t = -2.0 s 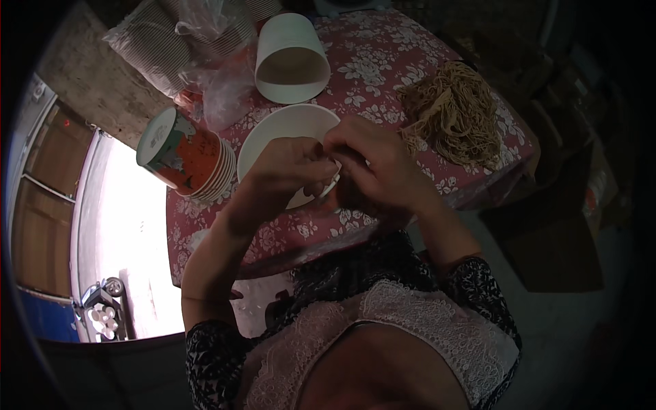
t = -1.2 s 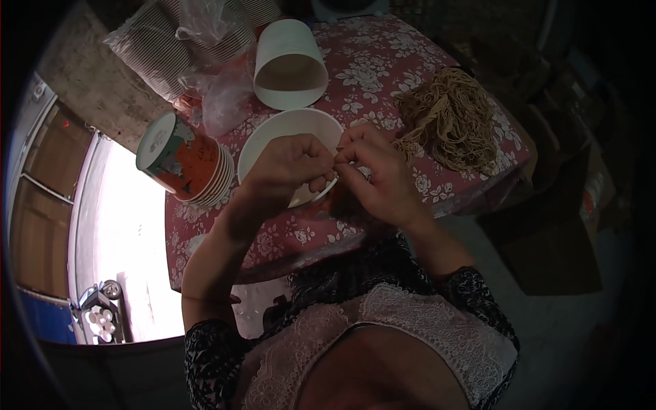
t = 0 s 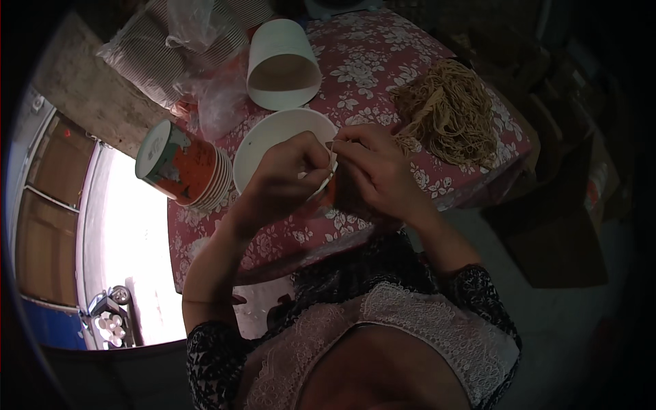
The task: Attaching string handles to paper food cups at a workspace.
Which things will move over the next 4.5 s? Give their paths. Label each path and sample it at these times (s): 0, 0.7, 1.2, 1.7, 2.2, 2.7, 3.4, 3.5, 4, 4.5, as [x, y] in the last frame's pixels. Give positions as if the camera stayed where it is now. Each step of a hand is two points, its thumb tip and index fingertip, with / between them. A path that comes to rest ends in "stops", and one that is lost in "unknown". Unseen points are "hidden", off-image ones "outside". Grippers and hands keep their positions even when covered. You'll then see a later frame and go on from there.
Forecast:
orange and green paper cup: [284, 148] [283, 145] [290, 142] [298, 141] stops
piece of tan string: [330, 147] [328, 154] [331, 157] [340, 162] stops
left hand: [324, 171]/[319, 162] [325, 162]/[318, 160] [333, 163]/[326, 162] [321, 165]/[319, 163] [309, 158]/[308, 157] [322, 164]/[322, 159] [326, 161]/[326, 164] [325, 161]/[326, 163] [329, 163]/[330, 154] [338, 174]/[337, 164]
right hand: [347, 161]/[338, 145] [334, 151]/[326, 141] [337, 164]/[332, 163] [348, 166]/[354, 159] [350, 176]/[350, 162] [353, 165]/[352, 162] [346, 168]/[345, 163] stops

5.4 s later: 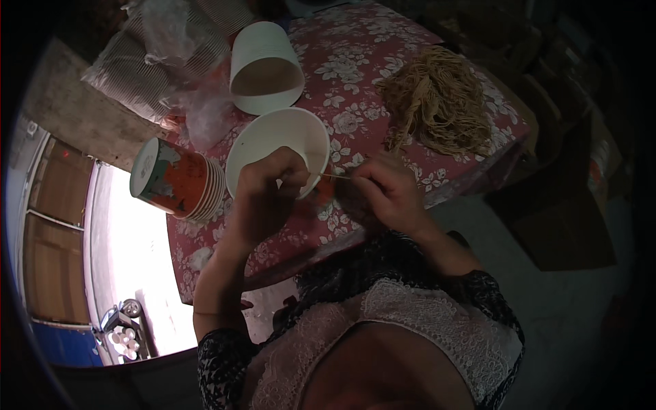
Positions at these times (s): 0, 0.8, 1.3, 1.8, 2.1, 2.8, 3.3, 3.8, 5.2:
orange and green paper cup: [279, 152] [243, 173] [257, 166] [257, 166] [257, 166] [257, 166] [255, 162] [279, 174] [258, 171]
piece of tan string: [332, 175] [306, 239] [330, 185] [316, 179] [321, 194] [319, 221] [330, 164] [331, 117] [280, 182]
left hand: [299, 178]/[297, 180] [273, 192]/[267, 177] [312, 211]/[314, 204] [353, 210]/[344, 201] [355, 214]/[344, 211] [326, 254]/[323, 244] [236, 212]/[235, 199] [258, 226]/[258, 220] [278, 197]/[277, 196]
right hand: [358, 180]/[361, 180] [319, 258]/[316, 256] [383, 148]/[372, 160] [360, 164]/[345, 167] [349, 192]/[337, 197] [337, 236]/[330, 229] [369, 152]/[353, 150] [432, 59]/[420, 42] [323, 184]/[322, 181]

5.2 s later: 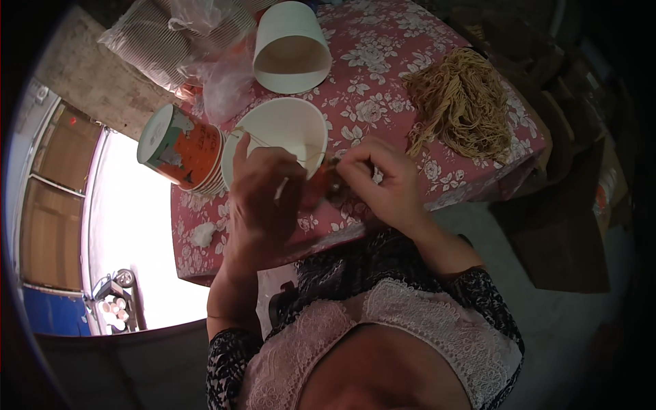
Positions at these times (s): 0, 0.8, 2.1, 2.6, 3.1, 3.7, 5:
piece of tan string: [302, 160] [321, 153] [317, 148] [318, 147] [319, 143] [313, 143] [305, 133]
left hand: [298, 175]/[298, 173] [296, 160]/[313, 164] [304, 170]/[321, 163] [308, 168]/[309, 169] [303, 170]/[299, 175] [296, 163]/[298, 169] [315, 153]/[317, 156]
right hand: [345, 168]/[345, 164] [342, 168]/[347, 168] [331, 174]/[330, 166] [329, 172]/[327, 166] [337, 175]/[337, 146] [334, 172]/[334, 162] [313, 104]/[295, 89]

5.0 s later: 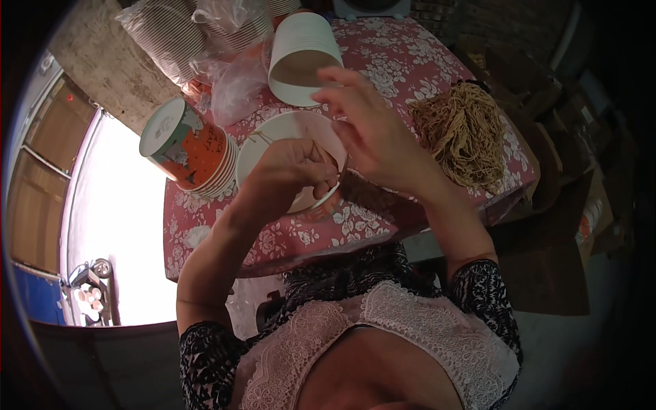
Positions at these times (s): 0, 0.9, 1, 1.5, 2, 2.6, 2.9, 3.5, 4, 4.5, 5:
piece of tan string: [321, 153] [321, 156] [319, 158] [320, 167] [326, 171] [327, 181] [326, 181] [324, 170] [315, 163] stops
left hand: [329, 173]/[330, 176] [333, 180]/[326, 179] [326, 185]/[321, 180] [321, 180]/[321, 174] [327, 178]/[322, 175] [315, 168]/[310, 175] [318, 162]/[310, 170] [315, 169]/[316, 167] [320, 200]/[323, 197] [322, 187]/[322, 183] [328, 202]/[333, 185]
right hand: [334, 126]/[320, 110] [350, 173]/[345, 167] [348, 167]/[341, 160] [334, 184]/[329, 174] [338, 180]/[344, 177] [350, 198]/[354, 194] [345, 198]/[349, 193] [336, 184]/[338, 178] [338, 189]/[342, 181] [337, 198]/[338, 190] [342, 192]/[341, 191]

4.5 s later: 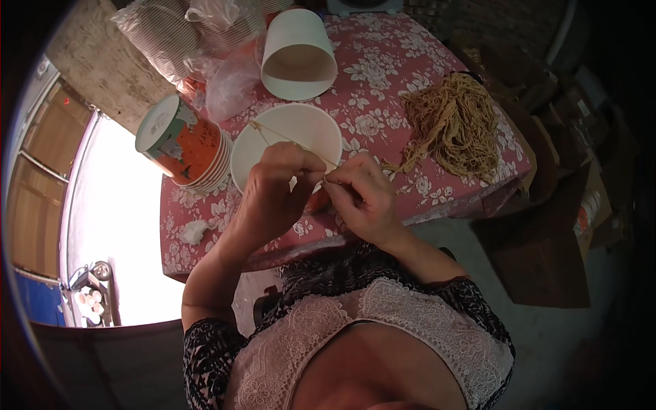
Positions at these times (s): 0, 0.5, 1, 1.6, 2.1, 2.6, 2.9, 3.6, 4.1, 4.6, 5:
orange and green paper cup: [286, 152] [288, 152] [287, 152] [294, 149] [232, 128] [116, 165] [116, 127] [160, 132] [170, 136] stops
orange and green paper cup: [299, 69] [299, 69] [299, 69] [299, 69] [299, 69] [299, 69] [299, 69] [299, 69] [294, 68] [295, 69] [283, 99]
piece of tan string: [310, 152] [309, 148] [309, 150] [323, 129] hidden hidden hidden hidden hidden hidden hidden
left hand: [314, 175]/[314, 171] [320, 190]/[324, 172] [310, 182]/[314, 186] [297, 193]/[296, 193] [197, 200]/[204, 195] [130, 219]/[121, 199] [106, 193]/[111, 159] [147, 191]/[152, 178] [166, 224]/[163, 211] [185, 215]/[190, 207] [220, 209]/[218, 193]
right hand: [329, 187]/[330, 178] [334, 180]/[333, 180] [333, 184]/[332, 184] [353, 169]/[355, 166] [316, 161]/[314, 126] [132, 133]/[126, 119] [102, 105]/[98, 99] [145, 107]/[142, 105] [308, 40]/[304, 35] [315, 47]/[311, 44] [313, 65]/[308, 55]

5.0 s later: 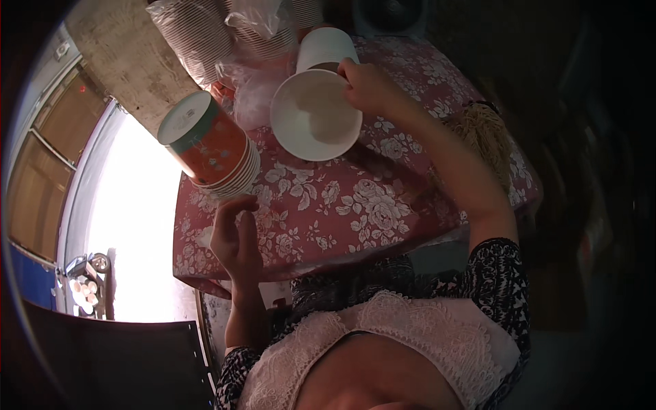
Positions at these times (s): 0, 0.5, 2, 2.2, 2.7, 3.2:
orange and green paper cup: [316, 115] [320, 159] [328, 159] [314, 158] [328, 171] [341, 177]
left hand: [250, 215]/[250, 199] [299, 211]/[312, 180] [283, 169]/[301, 144] [260, 165]/[273, 148] [295, 158]/[303, 147] [314, 161]/[323, 145]
right hand: [347, 86]/[343, 75] [404, 144]/[400, 144] [395, 180]/[391, 175] [402, 176]/[397, 173] [391, 149]/[387, 130] [363, 144]/[359, 129]

